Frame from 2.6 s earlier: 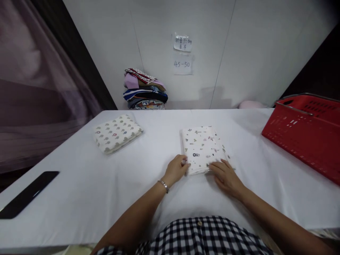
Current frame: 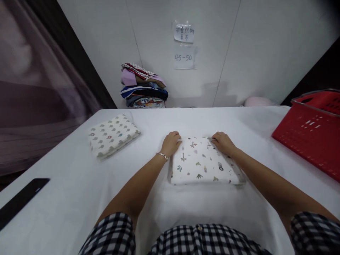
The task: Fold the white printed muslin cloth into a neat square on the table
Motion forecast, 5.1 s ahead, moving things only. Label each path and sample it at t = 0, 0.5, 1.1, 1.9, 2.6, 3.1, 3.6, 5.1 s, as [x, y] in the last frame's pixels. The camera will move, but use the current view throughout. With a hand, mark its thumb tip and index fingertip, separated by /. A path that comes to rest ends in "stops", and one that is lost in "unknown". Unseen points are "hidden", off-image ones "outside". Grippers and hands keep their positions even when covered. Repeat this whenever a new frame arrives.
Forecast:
white muslin cloth with small plant print: [204, 160] [204, 160] [203, 160] [209, 169] [205, 155] [204, 157] [205, 159] [203, 156]
left hand: [180, 142]/[182, 140] [181, 137]/[179, 138] [181, 137]/[181, 138] [181, 154]/[179, 160] [179, 159]/[179, 165] [182, 164]/[181, 171] [178, 167]/[179, 170] [184, 173]/[182, 174]
right hand: [213, 140]/[211, 140] [212, 137]/[212, 137] [210, 137]/[211, 140] [208, 144]/[207, 136] [219, 141]/[222, 134] [206, 158]/[203, 154] [187, 179]/[183, 169] [192, 163]/[188, 157]

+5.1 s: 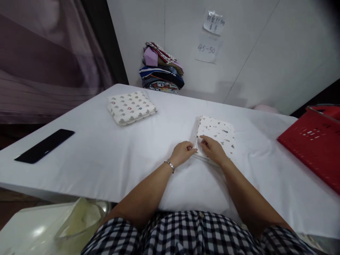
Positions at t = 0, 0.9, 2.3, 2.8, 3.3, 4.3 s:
white muslin cloth with small plant print: [216, 138] [206, 138] [208, 137] [208, 137] [209, 138] [211, 135]
left hand: [197, 150]/[193, 151] [209, 170]/[210, 167] [199, 154]/[201, 149] [196, 148]/[195, 143] unknown
right hand: [204, 144]/[200, 138] [217, 134]/[218, 122] [204, 149]/[202, 150] [205, 149]/[202, 150] [204, 148]/[202, 150] [204, 144]/[202, 144]

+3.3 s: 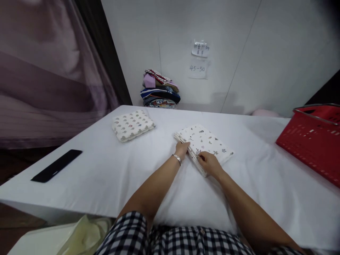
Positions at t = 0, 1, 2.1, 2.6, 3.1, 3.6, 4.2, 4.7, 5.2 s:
right hand: [200, 158]/[198, 159] [199, 153]/[198, 153] [197, 153]/[196, 152] [198, 153]/[195, 152] [196, 153]/[196, 152] [198, 153]/[196, 152] stops

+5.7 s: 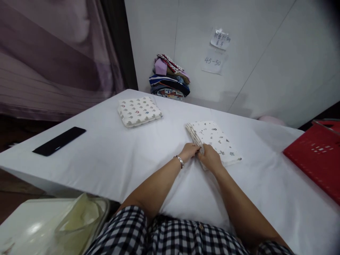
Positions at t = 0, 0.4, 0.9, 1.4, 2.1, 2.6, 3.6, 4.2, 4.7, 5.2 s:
white muslin cloth with small plant print: [214, 142] [213, 142] [213, 144] [214, 147] [216, 150] stops
left hand: [200, 148]/[198, 151] [196, 142]/[195, 144] [186, 127]/[185, 126] [187, 132]/[184, 136] [191, 141]/[185, 140] [191, 139]/[184, 139] [191, 137]/[186, 138] [190, 139]/[184, 140] stops
right hand: [199, 152]/[202, 149] [202, 152]/[201, 149] [210, 161]/[203, 154] [220, 171]/[212, 165] [221, 174]/[213, 164] stops

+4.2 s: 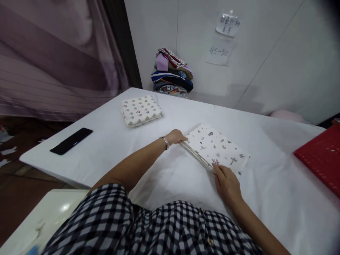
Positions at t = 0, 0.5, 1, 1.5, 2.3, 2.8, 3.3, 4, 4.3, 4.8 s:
right hand: [218, 174]/[213, 164] [218, 175]/[213, 164] [218, 174]/[213, 164] [218, 175]/[213, 164] [218, 175]/[213, 164] [218, 175]/[213, 164] [218, 175]/[213, 164] [218, 175]/[211, 163] [218, 177]/[211, 167] [217, 179]/[216, 177]

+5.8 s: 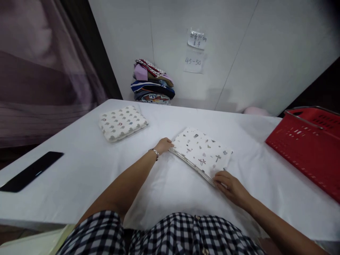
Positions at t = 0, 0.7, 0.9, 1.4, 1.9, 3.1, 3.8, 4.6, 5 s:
left hand: [174, 146]/[172, 144] [174, 146]/[172, 143] [174, 146]/[173, 145] [177, 154]/[175, 153] [177, 154]/[174, 153] [175, 155]/[177, 147] [176, 155]/[177, 150] [176, 154]/[177, 146] [176, 154]/[179, 149]
right hand: [217, 183]/[212, 181] [226, 177]/[221, 172] [225, 165]/[228, 155] [203, 152]/[201, 143] [223, 157]/[222, 150] [200, 140]/[195, 138] [183, 137]/[179, 138] [181, 139]/[175, 136] [178, 139]/[177, 134]

